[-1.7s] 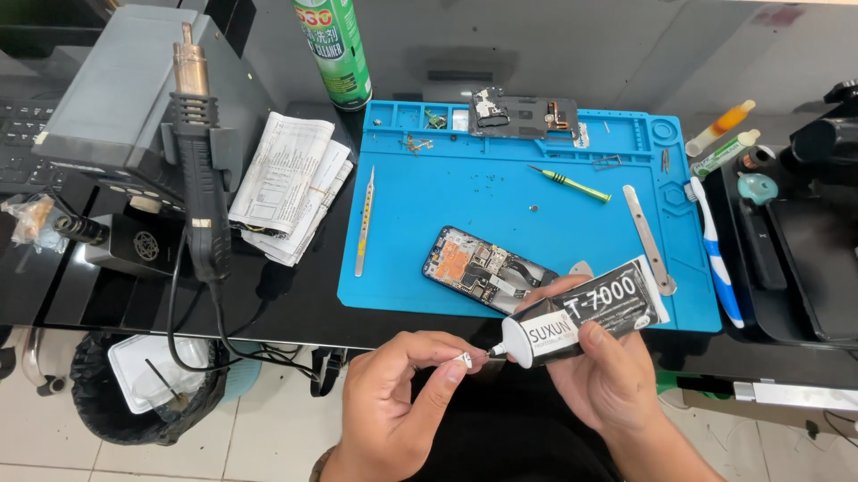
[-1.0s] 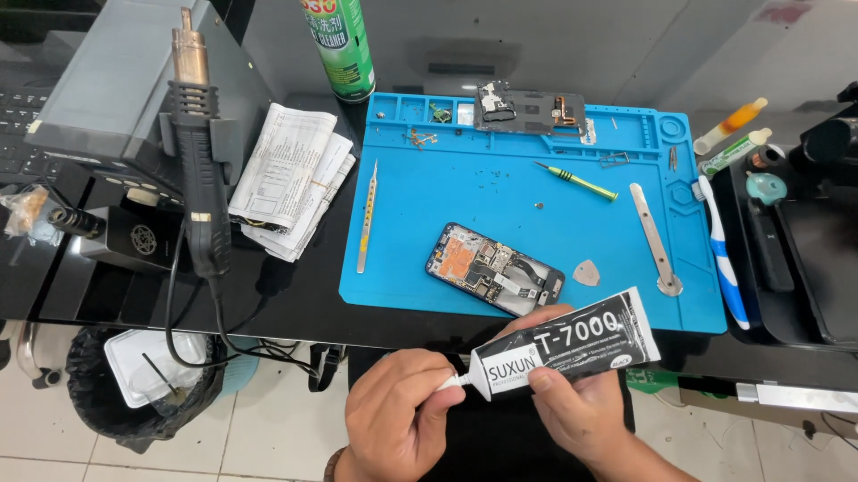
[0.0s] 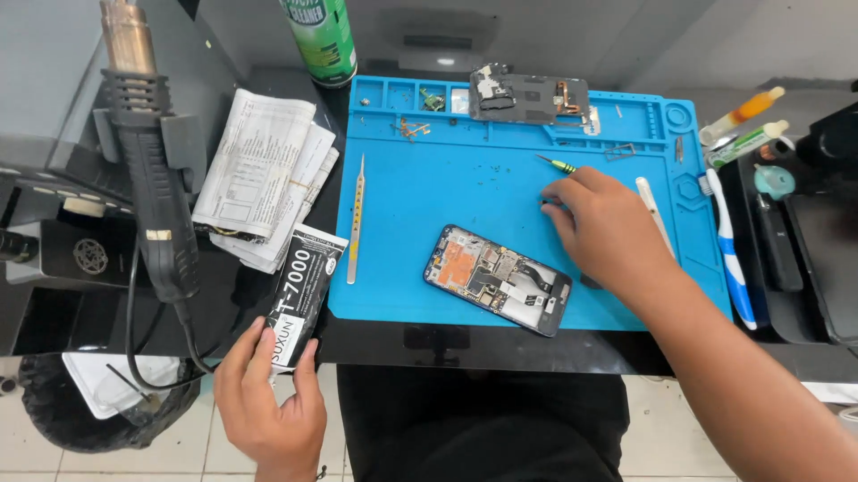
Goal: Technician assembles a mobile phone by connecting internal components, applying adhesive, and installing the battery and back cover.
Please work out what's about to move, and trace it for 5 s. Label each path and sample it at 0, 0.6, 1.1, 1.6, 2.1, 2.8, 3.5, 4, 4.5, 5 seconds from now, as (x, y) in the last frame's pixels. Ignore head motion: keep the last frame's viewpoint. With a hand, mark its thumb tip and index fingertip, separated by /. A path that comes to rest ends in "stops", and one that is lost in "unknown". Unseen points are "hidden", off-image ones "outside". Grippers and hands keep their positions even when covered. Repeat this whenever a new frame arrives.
left hand: (310, 340)/(270, 335) (288, 341)/(254, 331) (279, 365)/(258, 350) (442, 305)/(440, 277) (450, 301)/(436, 269) stops
right hand: (549, 207)/(548, 196) (482, 238)/(484, 236) (494, 240)/(481, 245) (510, 246)/(494, 251) (506, 243)/(493, 245) (476, 235)/(485, 236) (476, 239)/(488, 239) (491, 248)/(477, 241) (493, 250)/(477, 242) (487, 247)/(476, 240)

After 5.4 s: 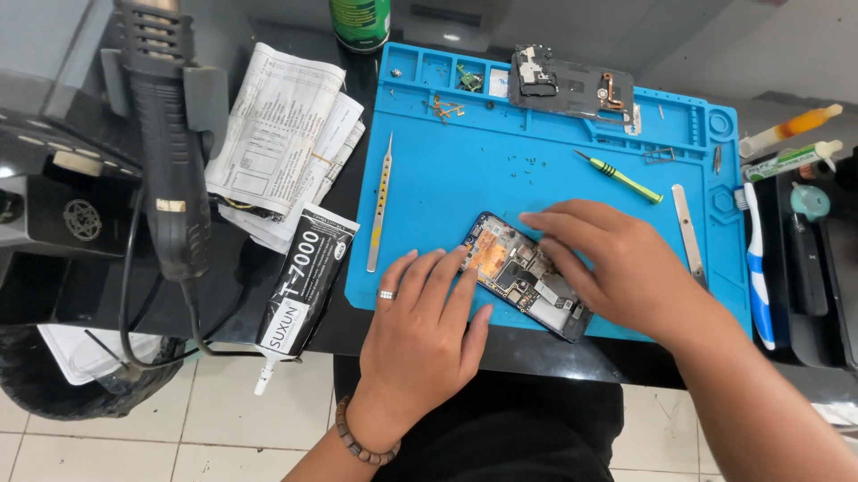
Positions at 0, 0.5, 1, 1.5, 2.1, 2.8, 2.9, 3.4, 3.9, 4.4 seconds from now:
open blue phone chassis: (526, 277) (543, 289) (580, 401) outside outside outside outside outside outside outside
phone motherboard with camera module: (519, 273) (524, 277) (544, 383) (554, 449) outside (574, 439) (577, 438) (582, 437) (600, 429) (594, 431)
left hand: (491, 305)/(478, 272) (520, 322)/(489, 258) (552, 424)/(498, 329) outside/(531, 389) outside/(549, 411) outside/(551, 417) outside/(553, 419) outside/(571, 439) outside/(604, 459) outside/(608, 481)
right hand: (549, 249)/(527, 223) (537, 337)/(586, 250) (537, 442)/(597, 367) outside/(606, 441) (609, 472)/(607, 470) (610, 454)/(609, 460) (612, 455)/(611, 458) (622, 458)/(625, 453) (636, 458)/(636, 448) (629, 457)/(628, 451)

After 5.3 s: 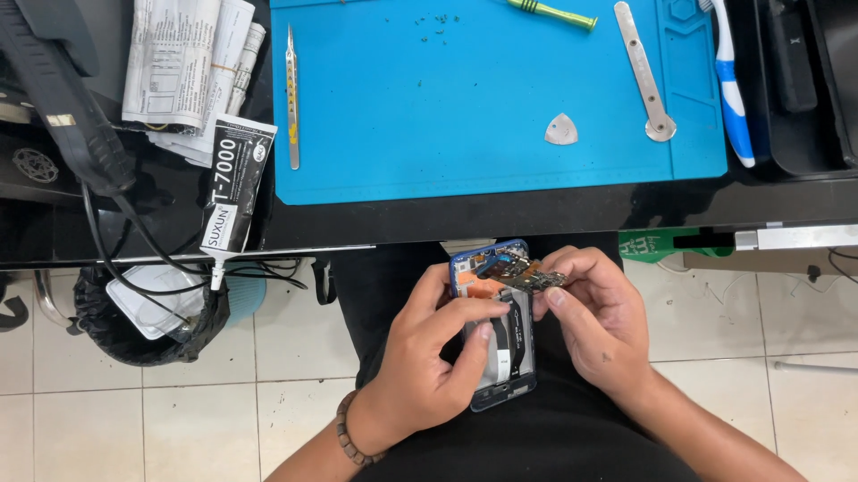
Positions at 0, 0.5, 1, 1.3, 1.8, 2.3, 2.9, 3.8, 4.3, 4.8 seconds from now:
open blue phone chassis: (493, 324) (494, 320) (495, 321) (499, 322) (497, 321) (500, 322) (502, 324) (505, 326) stops
phone motherboard with camera module: (520, 273) (521, 272) (520, 275) (509, 300) (504, 285) (507, 283) stops
left hand: (484, 324)/(506, 307) (504, 313)/(512, 289) (514, 341)/(472, 277) (535, 369)/(461, 245) (535, 374)/(461, 242) (536, 374)/(462, 244) (542, 376)/(470, 243) (541, 377)/(473, 246) (544, 380)/(474, 248) (548, 379)/(478, 252)
right hand: (552, 289)/(553, 286) (553, 290)/(554, 287) (554, 289)/(554, 284) (547, 295)/(544, 292) (544, 289)/(548, 282) (546, 287)/(550, 272) (548, 279)/(550, 278) (547, 280)/(548, 274) (545, 277)/(557, 265) (546, 279)/(559, 266)

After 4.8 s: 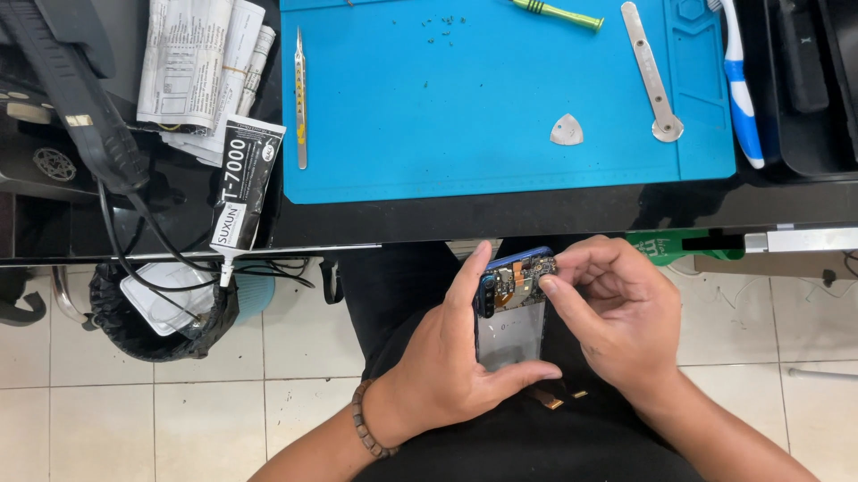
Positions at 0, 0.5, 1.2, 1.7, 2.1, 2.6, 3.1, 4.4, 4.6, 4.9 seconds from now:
left hand: (549, 378)/(479, 251) (536, 344)/(483, 247) (489, 302)/(489, 258) (486, 303)/(489, 260) (483, 300)/(488, 252) (490, 301)/(488, 243) (493, 314)/(484, 242) (496, 316)/(481, 248) stops
right hand: (549, 279)/(561, 266) (548, 278)/(563, 267) (542, 283)/(556, 269) (537, 283)/(556, 272) (542, 280)/(540, 253) (543, 282)/(537, 252) (538, 299)/(543, 250) (533, 303)/(549, 263) (555, 293)/(558, 277) (555, 286)/(560, 272)

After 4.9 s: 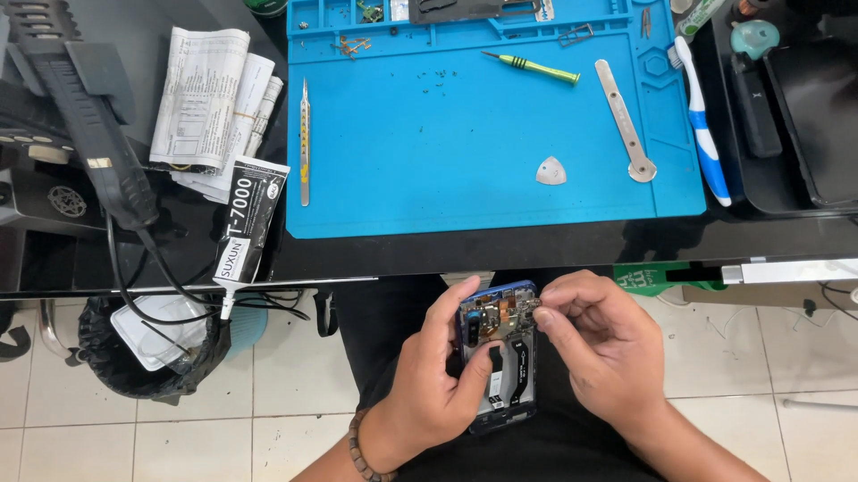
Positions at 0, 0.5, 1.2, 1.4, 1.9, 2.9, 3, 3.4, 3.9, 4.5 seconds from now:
left hand: (493, 349)/(475, 282) (491, 352)/(473, 289) (493, 347)/(476, 290) (494, 346)/(477, 289) (498, 345)/(481, 288) (500, 344)/(484, 296) (497, 345)/(486, 298) (494, 342)/(483, 300) stops
right hand: (544, 315)/(548, 301) (537, 308)/(537, 295) (529, 333)/(532, 289) (530, 330)/(533, 291) (531, 332)/(530, 302) (526, 335)/(526, 280) (526, 333)/(526, 281) (539, 338)/(524, 282) (520, 342)/(523, 279) (515, 333)/(521, 284)

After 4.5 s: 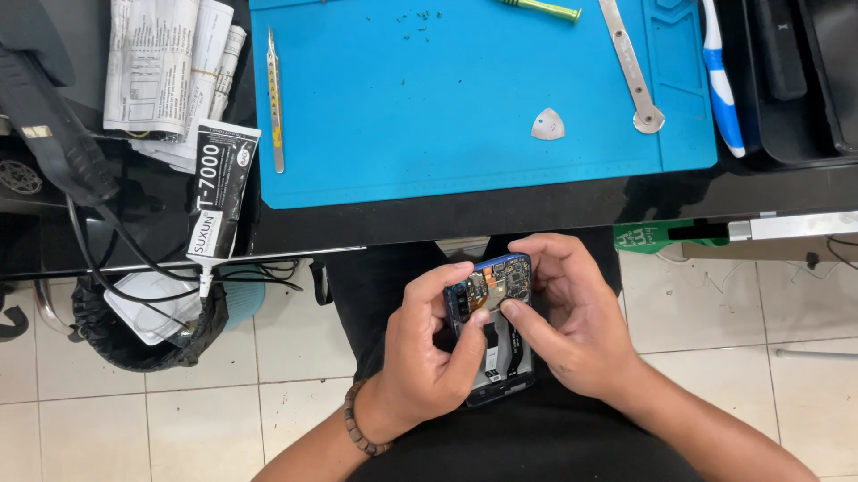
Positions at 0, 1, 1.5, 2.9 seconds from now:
open blue phone chassis: (491, 329) (486, 322) (487, 322) (504, 301)
phone motherboard with camera module: (489, 289) (483, 279) (479, 271) (490, 262)
left hand: (480, 317)/(467, 271) (476, 307)/(460, 259) (475, 300)/(460, 247) (473, 287)/(441, 242)
right hand: (508, 303)/(514, 250) (514, 298)/(514, 295) (508, 292)/(509, 286) (541, 278)/(554, 281)

